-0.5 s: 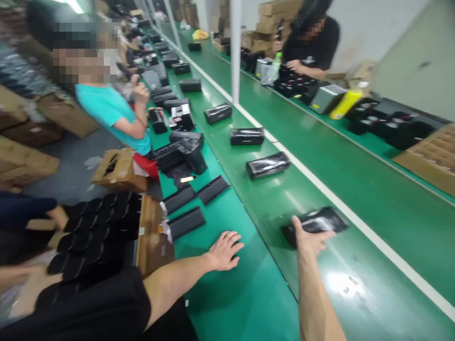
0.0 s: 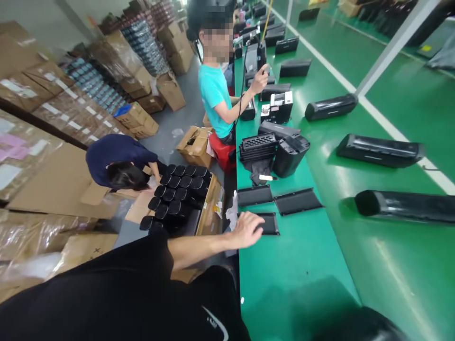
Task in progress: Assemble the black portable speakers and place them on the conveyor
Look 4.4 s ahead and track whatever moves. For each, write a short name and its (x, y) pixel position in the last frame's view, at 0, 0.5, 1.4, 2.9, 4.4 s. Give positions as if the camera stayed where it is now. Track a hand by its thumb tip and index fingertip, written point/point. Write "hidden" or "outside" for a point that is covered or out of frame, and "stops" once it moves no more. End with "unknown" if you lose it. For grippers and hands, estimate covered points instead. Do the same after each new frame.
black portable speaker body: (406, 333) outside outside stops
black curved grille panel: (263, 224) (263, 231) (295, 340) (297, 337) (303, 339)
left hand: (262, 230)/(264, 223) (265, 219)/(261, 221) (300, 292)/(295, 287) (288, 289)/(288, 281) (282, 294)/(295, 287)

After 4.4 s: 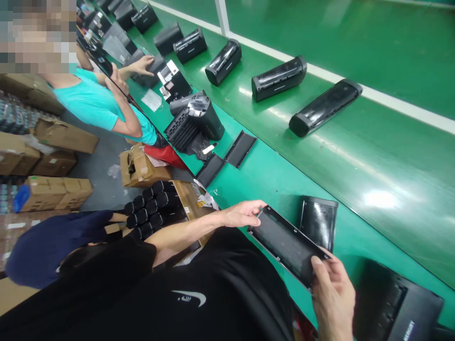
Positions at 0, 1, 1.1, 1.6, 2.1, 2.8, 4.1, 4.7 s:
left hand: (263, 228)/(270, 215) (264, 225)/(271, 214) (264, 225)/(271, 214) (262, 229)/(270, 214) (263, 221)/(269, 212) (262, 215)/(267, 212) (262, 223)/(272, 210) (262, 223)/(271, 211)
right hand: (313, 254)/(315, 249) (310, 250)/(311, 247) (310, 250)/(311, 246) (310, 248)/(311, 245) stops

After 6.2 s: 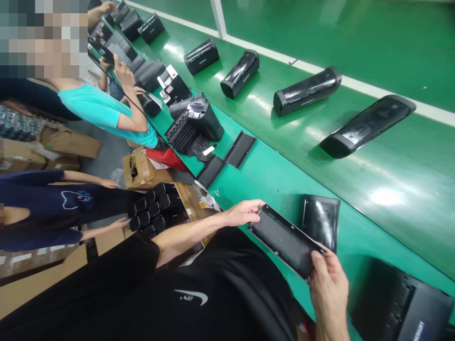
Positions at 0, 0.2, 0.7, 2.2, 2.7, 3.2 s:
black portable speaker body: (321, 222) (321, 222) (321, 222) (289, 221) (320, 241) hidden
black curved grille panel: (286, 242) (286, 241) (285, 241) (259, 211) (264, 215) (294, 226)
left hand: (261, 222)/(269, 213) (262, 221)/(269, 213) (262, 219)/(268, 212) (242, 187)/(279, 203) (249, 193)/(285, 207) (283, 205)/(313, 226)

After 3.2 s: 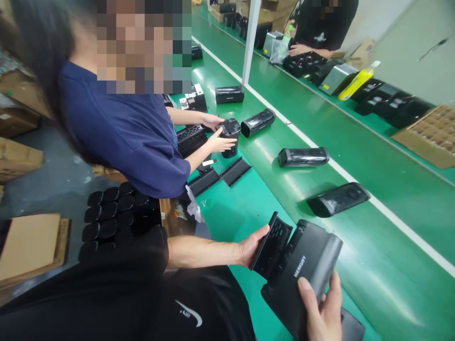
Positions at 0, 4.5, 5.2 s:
black curved grille panel: (271, 246) (257, 317) (262, 312)
left hand: (265, 226)/(286, 248) (253, 262)/(261, 245) (253, 264)/(260, 246)

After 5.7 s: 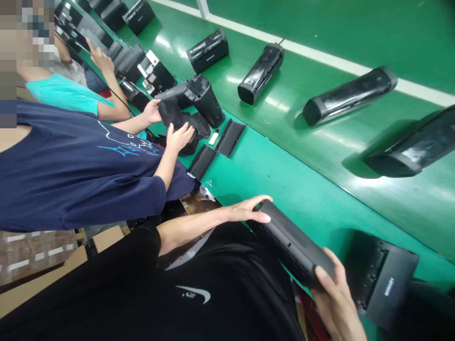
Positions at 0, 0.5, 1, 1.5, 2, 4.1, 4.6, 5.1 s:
black portable speaker body: (293, 244) (311, 200) (293, 220) (296, 222) (304, 212) hidden hidden hidden
black curved grille panel: (283, 258) (304, 209) (288, 227) (294, 224) (288, 218) hidden hidden hidden
black portable speaker body: (416, 145) (416, 145) (416, 145) (416, 145) (416, 145) hidden hidden (320, 212)
black curved grille panel: (230, 138) (230, 138) (230, 138) (230, 138) (230, 138) (230, 138) (233, 134) (259, 156)
left hand: (271, 218)/(276, 200) (302, 192)/(303, 178) (275, 216)/(277, 205) (288, 194)/(289, 191) (298, 176)/(298, 169) (346, 139)/(335, 111) (229, 119)/(227, 125) (249, 144)/(251, 150)
right hand: (318, 259)/(323, 245) (341, 192)/(340, 198) (307, 235)/(313, 228) (335, 221)/(333, 213) (317, 219)/(314, 209) unknown

